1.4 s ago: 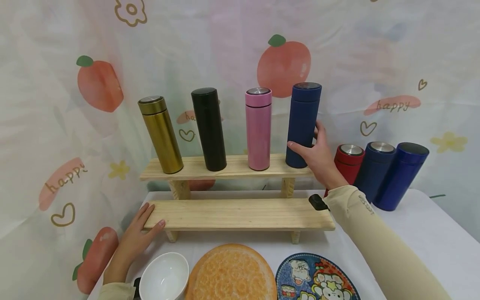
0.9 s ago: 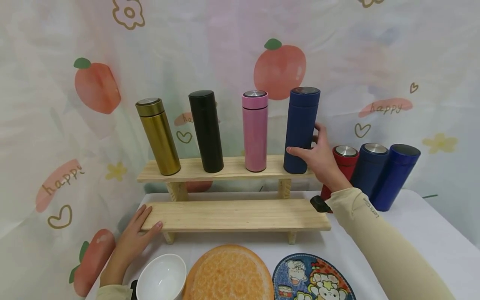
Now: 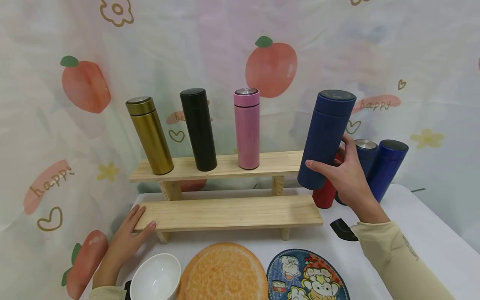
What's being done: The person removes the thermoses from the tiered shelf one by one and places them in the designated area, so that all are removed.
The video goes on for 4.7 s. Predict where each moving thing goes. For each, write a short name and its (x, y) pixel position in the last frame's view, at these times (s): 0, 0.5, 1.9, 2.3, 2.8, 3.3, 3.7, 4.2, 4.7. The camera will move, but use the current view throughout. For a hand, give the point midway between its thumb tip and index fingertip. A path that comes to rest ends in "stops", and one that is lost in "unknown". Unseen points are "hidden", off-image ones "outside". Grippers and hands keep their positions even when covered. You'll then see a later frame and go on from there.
matte navy thermos with dark lid: (325, 140) (340, 152) (343, 184) (342, 190) (339, 192) (339, 190) stops
right hand: (330, 144) (345, 156) (352, 187) (349, 192) (348, 194) (347, 194) (353, 187) (371, 170) (354, 157)

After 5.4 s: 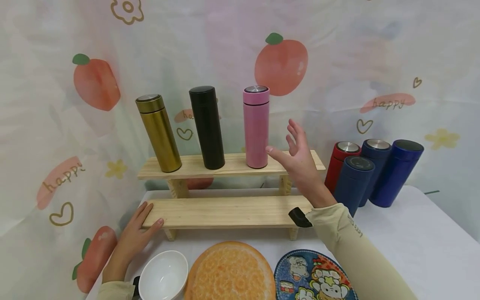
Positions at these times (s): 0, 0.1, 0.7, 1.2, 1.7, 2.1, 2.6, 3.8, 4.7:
pink thermos: (257, 127) (257, 127) (257, 128) (257, 130) (265, 133) (277, 144) (293, 158) (362, 187) (407, 193)
right hand: (289, 133) (282, 133) (264, 135) (265, 136) (272, 143) (282, 154) (298, 168) (361, 196) (403, 196)

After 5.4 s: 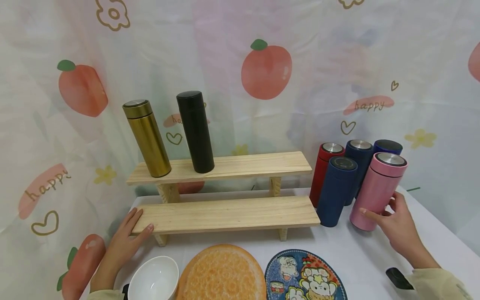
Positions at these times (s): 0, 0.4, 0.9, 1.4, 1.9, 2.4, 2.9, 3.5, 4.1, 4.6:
pink thermos: (377, 192) (371, 190) (366, 190) (366, 191) (364, 191) (354, 184) stops
right hand: (382, 196) (377, 194) (371, 194) (371, 195) (384, 177) (399, 154) (351, 146) (261, 140) (215, 141) (210, 143)

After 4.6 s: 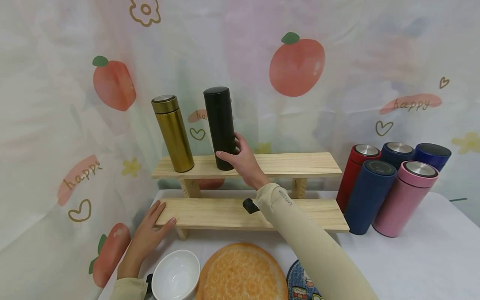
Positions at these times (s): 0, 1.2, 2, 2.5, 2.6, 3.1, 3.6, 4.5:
black thermos: (221, 128) (234, 131) (266, 141) (291, 150) (296, 152) (332, 162) (387, 163) outside
right hand: (233, 141) (243, 138) (272, 151) (299, 160) (304, 161) (337, 171) (387, 173) (477, 176)

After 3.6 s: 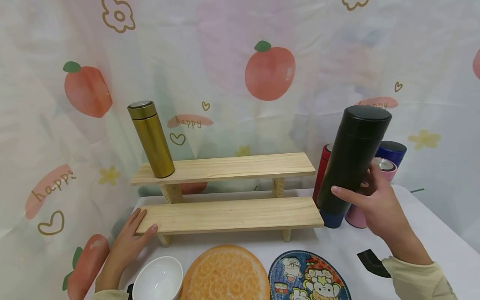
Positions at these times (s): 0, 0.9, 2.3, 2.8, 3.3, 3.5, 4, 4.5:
black thermos: (351, 160) (431, 160) (416, 189) (405, 191) (403, 188) stops
right hand: (351, 169) (425, 169) (418, 191) (409, 193) (405, 192) (405, 196) (408, 195) (448, 174)

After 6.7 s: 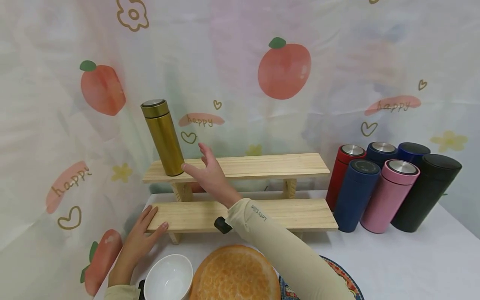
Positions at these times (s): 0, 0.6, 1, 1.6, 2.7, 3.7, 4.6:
gold thermos: (163, 137) (163, 137) (162, 137) (168, 138) (212, 145) (265, 166) (324, 192)
right hand: (200, 152) (178, 148) (176, 146) (181, 148) (219, 158) (272, 178) (331, 203)

